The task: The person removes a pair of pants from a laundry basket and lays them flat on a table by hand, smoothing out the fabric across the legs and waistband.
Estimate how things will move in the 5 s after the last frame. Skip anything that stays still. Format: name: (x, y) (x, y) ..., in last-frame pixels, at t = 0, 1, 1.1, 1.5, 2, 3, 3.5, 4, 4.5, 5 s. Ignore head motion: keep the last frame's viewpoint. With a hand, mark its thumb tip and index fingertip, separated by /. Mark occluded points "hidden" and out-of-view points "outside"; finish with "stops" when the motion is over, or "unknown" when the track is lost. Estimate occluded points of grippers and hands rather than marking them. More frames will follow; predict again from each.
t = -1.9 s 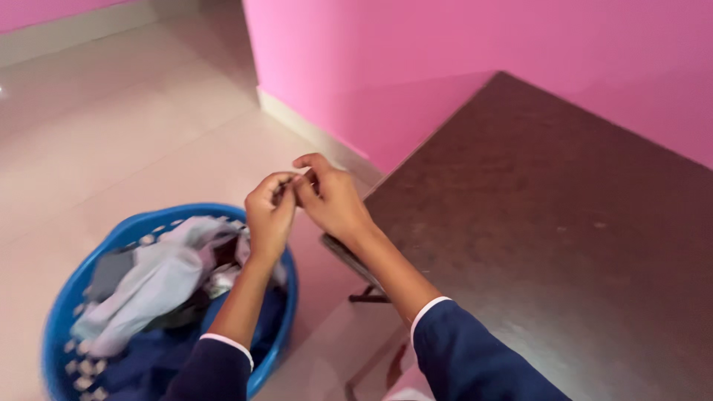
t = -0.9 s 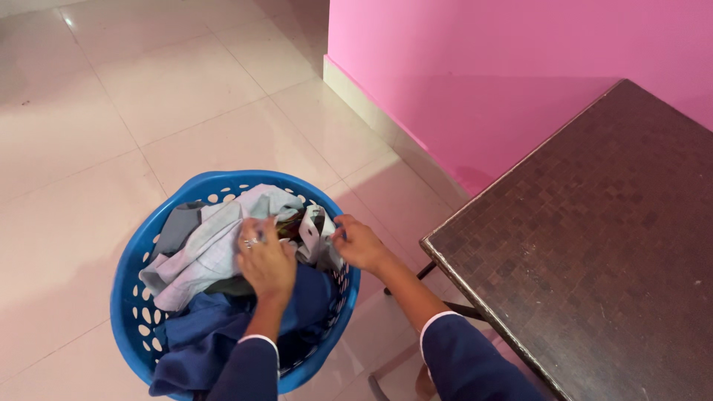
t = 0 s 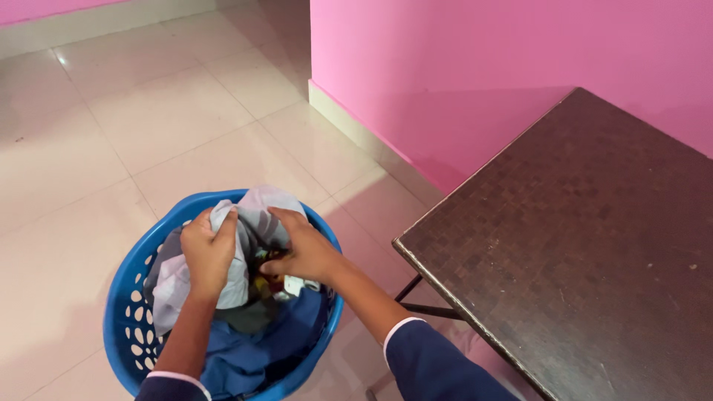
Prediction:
light grey pants: (243, 239) (311, 188) (321, 187) (395, 183) outside outside outside outside outside outside
left hand: (233, 210)/(230, 211) (306, 264)/(217, 231) (280, 249)/(249, 226) (310, 178)/(307, 157) (617, 128)/(595, 98) outside outside outside outside outside
right hand: (264, 272)/(269, 206) (350, 168)/(370, 125) (368, 163)/(382, 125) (508, 122)/(512, 95) outside outside outside outside outside outside

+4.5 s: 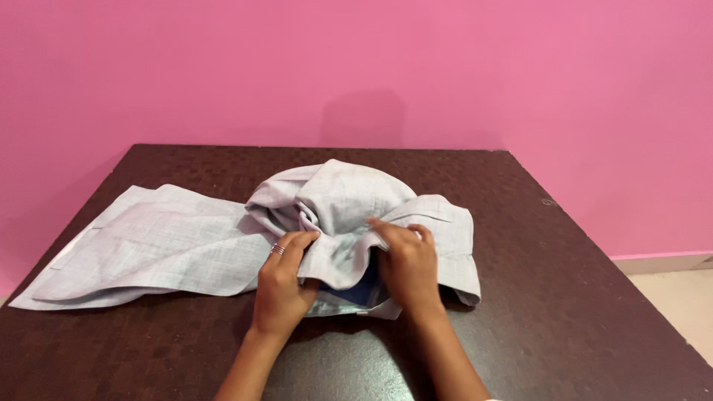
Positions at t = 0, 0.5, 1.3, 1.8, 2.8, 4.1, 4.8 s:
light grey pants: (323, 228) (325, 231) (333, 235) (325, 239) (320, 254) (313, 262) (311, 278)
left hand: (312, 269)/(312, 232) (287, 267)/(290, 241) (285, 268)/(278, 237) (262, 251)/(268, 242) (238, 256)/(235, 247) (270, 265)/(269, 250) (273, 286)/(275, 259)
right hand: (384, 248)/(368, 217) (383, 244)/(398, 202) (387, 230)/(385, 225) (405, 256)/(396, 235) (428, 243)/(431, 244) (389, 229)/(403, 211) (290, 245)/(280, 218)

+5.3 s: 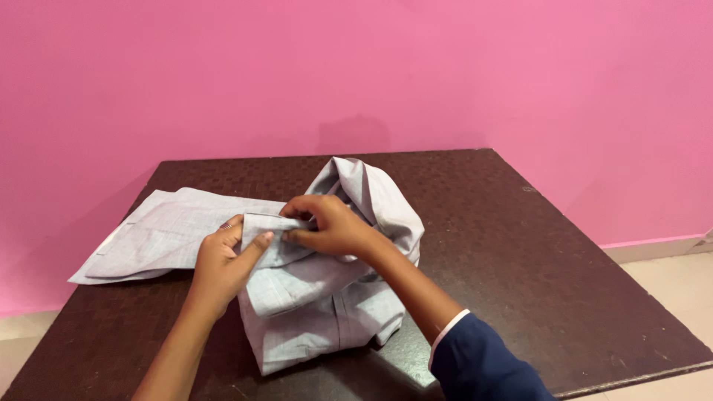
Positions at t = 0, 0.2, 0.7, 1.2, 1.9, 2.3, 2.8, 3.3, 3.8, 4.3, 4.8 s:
light grey pants: (312, 267) (306, 264) (310, 273) (324, 277) (314, 258) (315, 262) (305, 259) (302, 258) (296, 284) (300, 283) (304, 281)
left hand: (270, 237)/(275, 233) (252, 222)/(249, 226) (233, 244)/(216, 256) (297, 244)/(277, 219) (216, 234)/(210, 219) (292, 269)/(278, 248) (239, 256)/(234, 249) (279, 265)/(279, 236) (260, 250)/(256, 252) (240, 244)/(236, 243) (208, 239)/(206, 238)
right hand: (291, 239)/(283, 218) (323, 195)/(335, 169) (428, 228)/(434, 220) (375, 224)/(366, 212) (500, 200)/(520, 180) (429, 209)/(428, 181) (520, 194)/(526, 191) (408, 204)/(416, 185) (415, 245)/(420, 248) (406, 208)/(400, 207) (427, 185)/(440, 178)

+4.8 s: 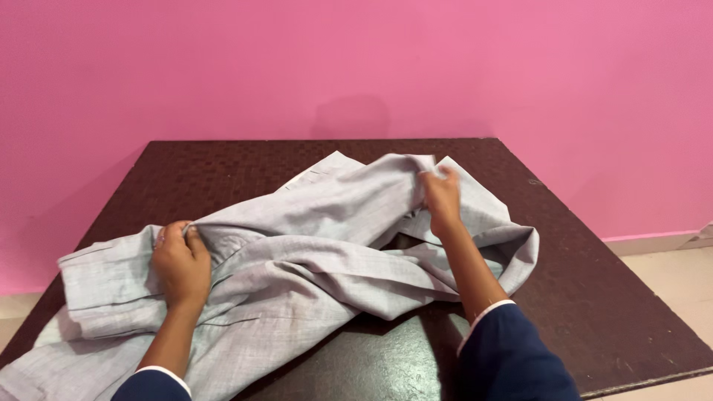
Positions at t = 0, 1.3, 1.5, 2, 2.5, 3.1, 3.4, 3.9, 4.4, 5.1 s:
light grey pants: (295, 273) (310, 271) (306, 270) (300, 276) (304, 280) (297, 291) (299, 277) (300, 271) (305, 274) (302, 279)
left hand: (193, 227)/(191, 226) (212, 244)/(199, 232) (223, 255)/(209, 230) (211, 247)/(195, 226) (87, 254)/(68, 272) (200, 212)/(201, 205) (176, 218)/(154, 193) (146, 258)/(136, 250) (187, 293)/(173, 244) (125, 219)/(96, 192)
right hand: (424, 177)/(438, 170) (406, 230)/(398, 189) (420, 229)/(401, 201) (318, 232)/(322, 213) (325, 234)/(329, 218) (197, 242)/(206, 173) (208, 175)/(215, 149) (267, 161)/(274, 146) (259, 152)/(254, 156) (280, 204)/(283, 200)

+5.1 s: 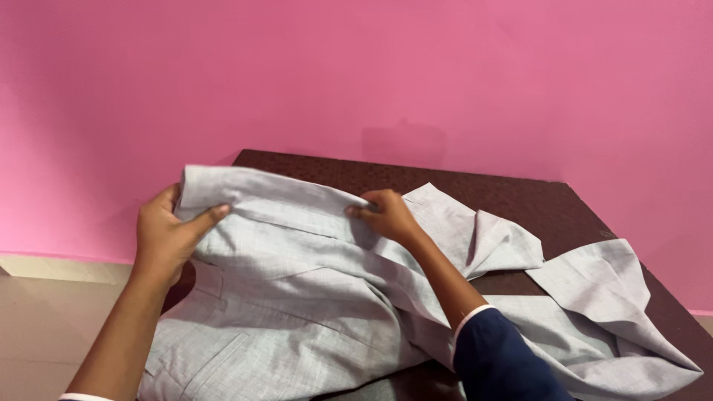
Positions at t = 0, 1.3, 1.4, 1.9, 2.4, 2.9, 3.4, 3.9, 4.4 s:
light grey pants: (362, 284) (354, 283) (360, 284) (356, 283) (346, 284) (343, 285) (341, 283) (340, 279) (347, 280)
left hand: (229, 210)/(211, 186) (383, 233)/(383, 204) (387, 229)/(387, 216) (373, 208)/(369, 207) (350, 210)/(338, 210) (316, 228)/(309, 228) (303, 230)/(297, 231) (300, 232)/(294, 233) (339, 214)/(335, 208)
right hand: (348, 213)/(350, 210) (387, 225)/(395, 224) (388, 222)/(393, 220) (437, 252)/(446, 244) (465, 227)/(462, 247) (502, 256)/(514, 243) (457, 239)/(460, 229) (474, 248)/(473, 235) (382, 216)/(375, 185)

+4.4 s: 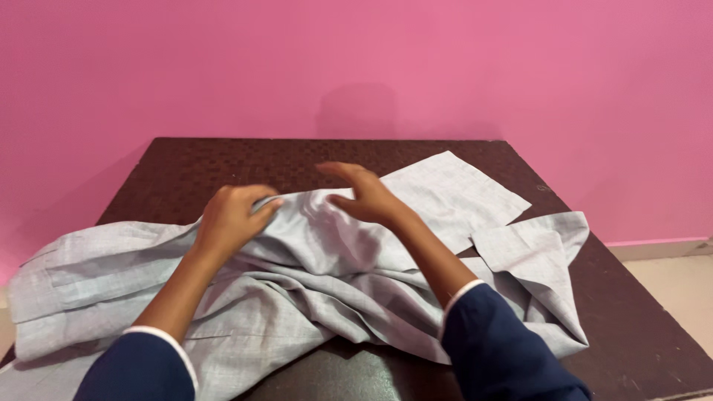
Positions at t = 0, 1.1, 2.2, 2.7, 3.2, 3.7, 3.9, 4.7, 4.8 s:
light grey pants: (295, 273) (291, 257) (319, 246) (317, 244) (310, 244) (308, 241) (312, 242) (323, 235) (324, 235)
left hand: (281, 203)/(277, 196) (174, 211)/(164, 199) (279, 223)/(254, 210) (276, 219)/(246, 208) (241, 231)/(245, 216) (251, 267)/(235, 265) (247, 332)/(247, 277) (235, 260)/(234, 253) (250, 269)/(249, 264)
right hand: (330, 200)/(320, 166) (366, 150)/(379, 146) (460, 207)/(474, 195) (405, 206)/(418, 189) (411, 208)/(420, 196) (318, 274)/(319, 231) (343, 224)/(339, 217) (268, 303)/(268, 264) (266, 293)/(267, 262)

